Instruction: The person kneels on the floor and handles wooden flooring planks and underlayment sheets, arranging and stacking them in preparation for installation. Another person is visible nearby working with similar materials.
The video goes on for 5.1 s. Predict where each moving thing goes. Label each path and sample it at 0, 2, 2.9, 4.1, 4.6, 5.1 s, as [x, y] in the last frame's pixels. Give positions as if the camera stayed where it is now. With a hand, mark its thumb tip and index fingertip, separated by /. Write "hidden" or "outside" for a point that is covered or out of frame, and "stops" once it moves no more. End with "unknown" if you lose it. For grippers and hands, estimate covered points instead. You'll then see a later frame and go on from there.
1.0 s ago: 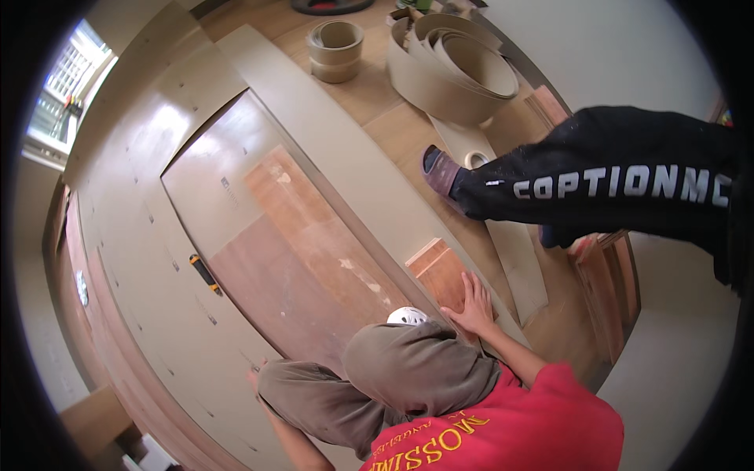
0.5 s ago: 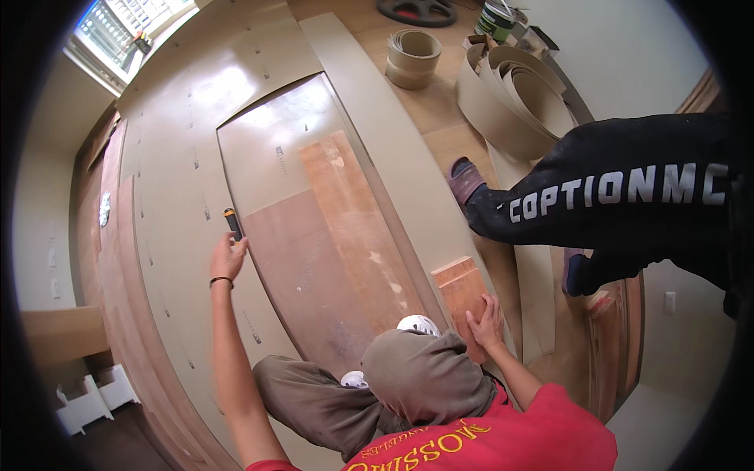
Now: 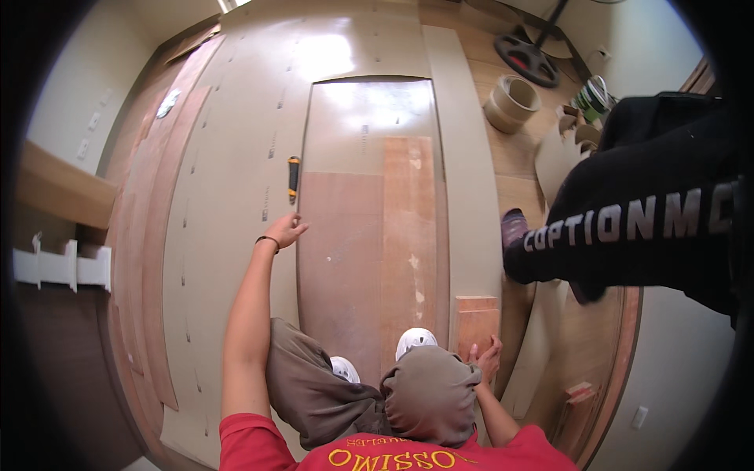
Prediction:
left hand: [307, 228]/[298, 220] [300, 247]/[290, 238] unknown

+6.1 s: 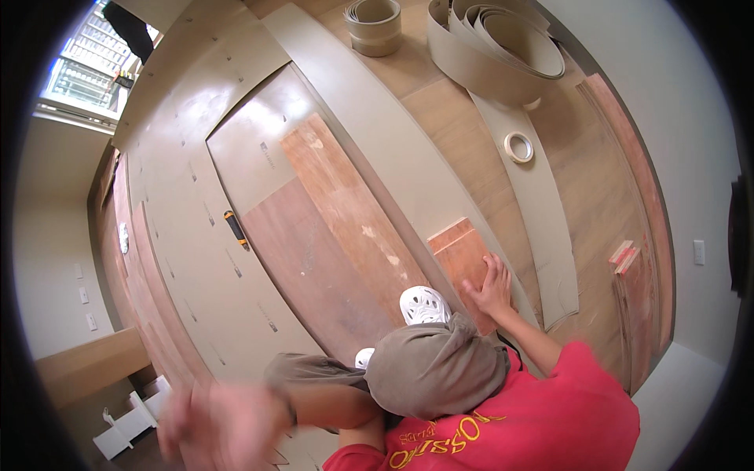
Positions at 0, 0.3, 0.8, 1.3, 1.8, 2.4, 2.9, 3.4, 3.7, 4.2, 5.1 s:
stack of short reddish plywood boards: [467, 265] [469, 269] [479, 270] [468, 284] [468, 284] [471, 269] [469, 270] [470, 276] [460, 267] [361, 256] [376, 240]
left hand: outside/[172, 435] [387, 225]/[378, 224] [406, 228]/[398, 234] [405, 225]/[401, 230] [414, 231]/[409, 235] [419, 230]/[415, 233] [417, 237]/[418, 246] [444, 252]/[441, 267] [422, 245]/[431, 251] [318, 251]/[344, 216] [353, 258]/[360, 238]
right hand: [468, 283]/[488, 254] [464, 301]/[495, 256] [481, 301]/[514, 259] [504, 272]/[510, 265] [506, 276]/[510, 274] [466, 281]/[496, 252] [465, 290]/[498, 258] [473, 285]/[492, 266] [461, 274]/[480, 243] [379, 276]/[393, 226] [388, 263]/[400, 226]

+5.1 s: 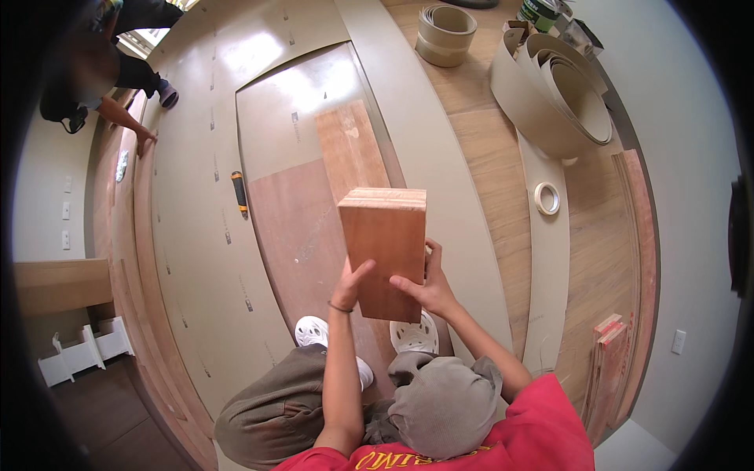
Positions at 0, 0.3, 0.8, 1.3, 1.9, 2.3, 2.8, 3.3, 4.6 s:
stack of short reddish plywood boards: [386, 250] [418, 248] [472, 248] stops
left hand: [357, 262]/[368, 242] [407, 238]/[403, 235] [464, 239]/[446, 244] [460, 248]/[437, 255] [412, 234]/[394, 236] [231, 211]/[222, 213] [221, 361]/[211, 351] outside outside
right hand: [394, 278]/[415, 243] [431, 247]/[438, 232] [483, 244]/[482, 235] [475, 246]/[479, 241] [467, 257]/[486, 239] [405, 311]/[403, 297] [396, 281]/[392, 264] [189, 326]/[173, 300] [221, 455]/[228, 456]

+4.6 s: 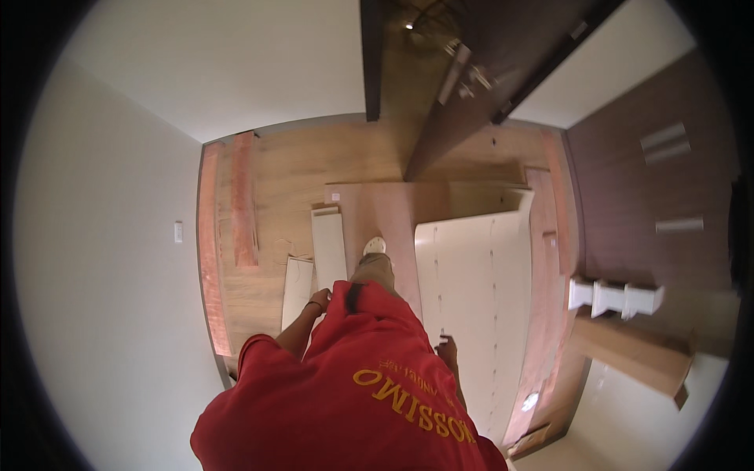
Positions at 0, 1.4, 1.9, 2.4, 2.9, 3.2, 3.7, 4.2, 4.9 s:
stack of short brown plywood boards: hidden [388, 26] [387, 63] [362, 126] [359, 298] [356, 337] [341, 344] stops
left hand: [337, 301]/[329, 298] [338, 115]/[335, 119] [356, 71]/[354, 83] [347, 160]/[339, 169] [361, 329]/[352, 341] [361, 363]/[357, 362] [336, 363]/[344, 361] [351, 372]/[355, 376] [340, 395]/[343, 396]
right hand: [434, 347]/[441, 335] [358, 212]/[307, 223] [452, 98]/[431, 105] [389, 118]/[375, 125] [362, 250]/[366, 256] [346, 315]/[350, 308] [330, 335]/[333, 328] [355, 322]/[353, 301] [459, 276]/[451, 267]

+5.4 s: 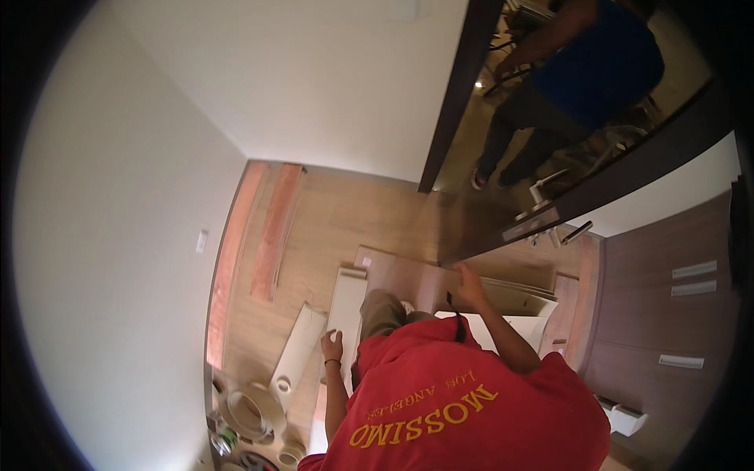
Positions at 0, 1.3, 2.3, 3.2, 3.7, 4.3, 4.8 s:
bunch of short beige laminate strips: [298, 350] [298, 350] [298, 350] [298, 350] [298, 350] [282, 356] [294, 354]
left hand: [338, 332]/[334, 330] [447, 214]/[450, 216] [486, 298]/[486, 294] [437, 301]/[446, 308] [434, 311]/[447, 323] [416, 342]/[425, 354] [419, 350]/[430, 357]
right hand: [463, 281]/[457, 268] [437, 254]/[443, 261] [398, 325]/[396, 324] [346, 308]/[348, 307] [326, 321]/[315, 324] [295, 305]/[293, 308] [298, 319]/[288, 317]

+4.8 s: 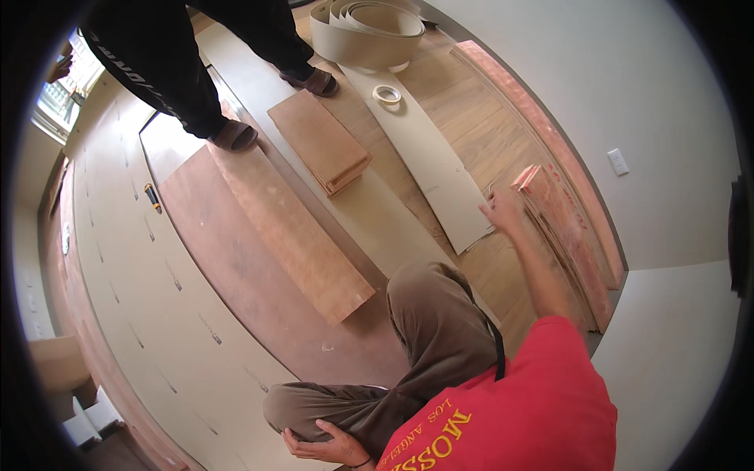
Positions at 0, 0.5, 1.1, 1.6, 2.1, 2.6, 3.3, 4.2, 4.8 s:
bunch of short beige laminate strips: [422, 153] [428, 153] [459, 149] [505, 158] [616, 190] [581, 254] [527, 269] [453, 258] [482, 276]
left hand: [317, 422]/[288, 431] [318, 419]/[285, 431] [310, 387]/[278, 388] [303, 375]/[260, 378] [384, 312]/[352, 290] [522, 262]/[535, 274] [469, 270]/[480, 273] [379, 229]/[374, 227] [422, 276]/[429, 239]
right hand: [485, 208]/[494, 195] [479, 228]/[482, 235] [519, 209]/[520, 206] [576, 207]/[583, 200] [687, 239]/[688, 235] [638, 338]/[637, 331] [593, 331]/[563, 326] [500, 313]/[487, 304] [493, 332]/[497, 307]

